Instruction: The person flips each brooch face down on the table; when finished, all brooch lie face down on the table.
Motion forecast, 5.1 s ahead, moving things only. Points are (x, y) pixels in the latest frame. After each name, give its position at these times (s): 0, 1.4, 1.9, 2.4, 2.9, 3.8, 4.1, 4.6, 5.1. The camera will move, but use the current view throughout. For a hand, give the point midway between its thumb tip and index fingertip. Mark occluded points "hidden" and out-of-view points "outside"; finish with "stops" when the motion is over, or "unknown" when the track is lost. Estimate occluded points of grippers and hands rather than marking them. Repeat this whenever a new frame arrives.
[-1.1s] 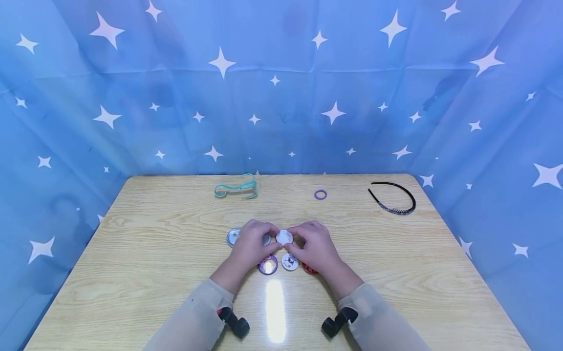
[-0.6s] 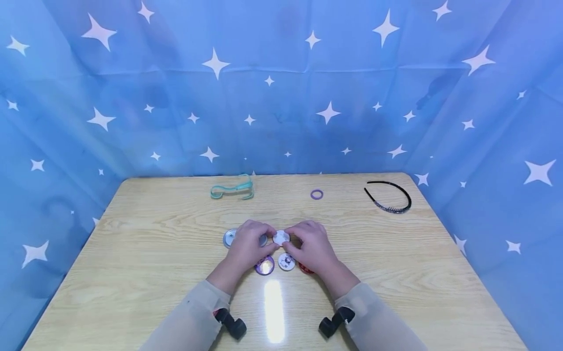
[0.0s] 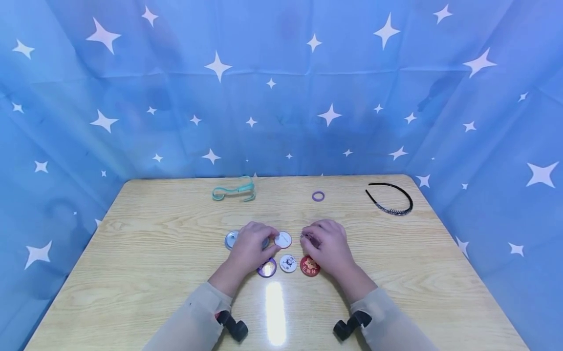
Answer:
left hand: (286, 242) (312, 239) stops
right hand: (310, 236) (322, 237) stops

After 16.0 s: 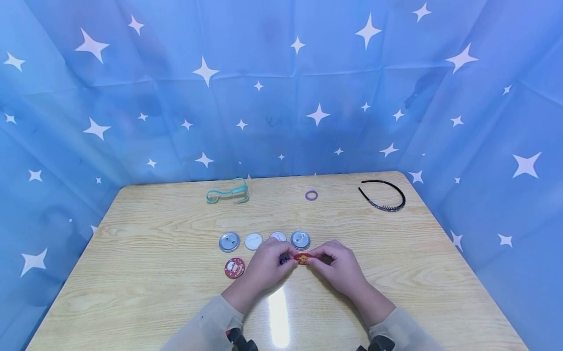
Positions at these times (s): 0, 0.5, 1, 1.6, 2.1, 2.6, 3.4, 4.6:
right hand: (315, 260) (316, 259) (318, 259) (315, 262) (315, 263) (314, 265) (314, 270) (299, 261)

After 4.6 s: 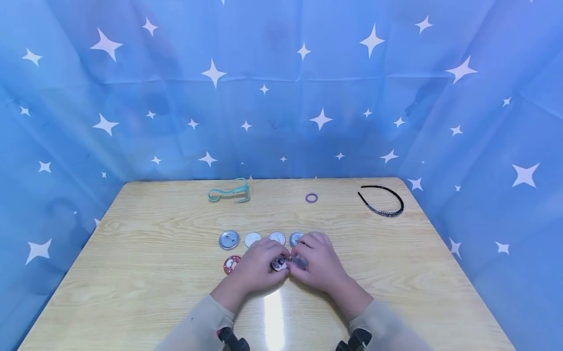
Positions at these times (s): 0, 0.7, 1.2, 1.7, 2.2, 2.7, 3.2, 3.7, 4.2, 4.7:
left hand: (297, 264) (283, 264) stops

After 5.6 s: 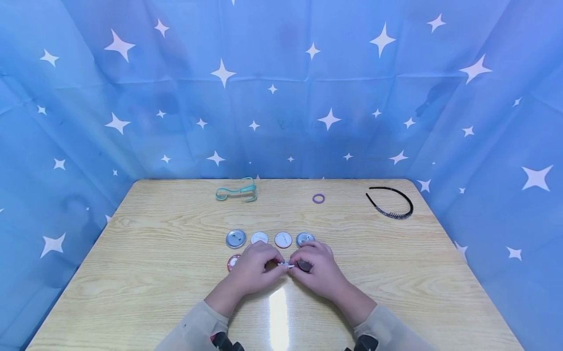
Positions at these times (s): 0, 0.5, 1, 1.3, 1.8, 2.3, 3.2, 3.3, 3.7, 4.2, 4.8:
left hand: (293, 267) (293, 268) (292, 270) (292, 269) (272, 264) (255, 264) stops
right hand: (296, 269) (295, 272) (296, 274) (296, 272) (288, 267) (266, 264) stops

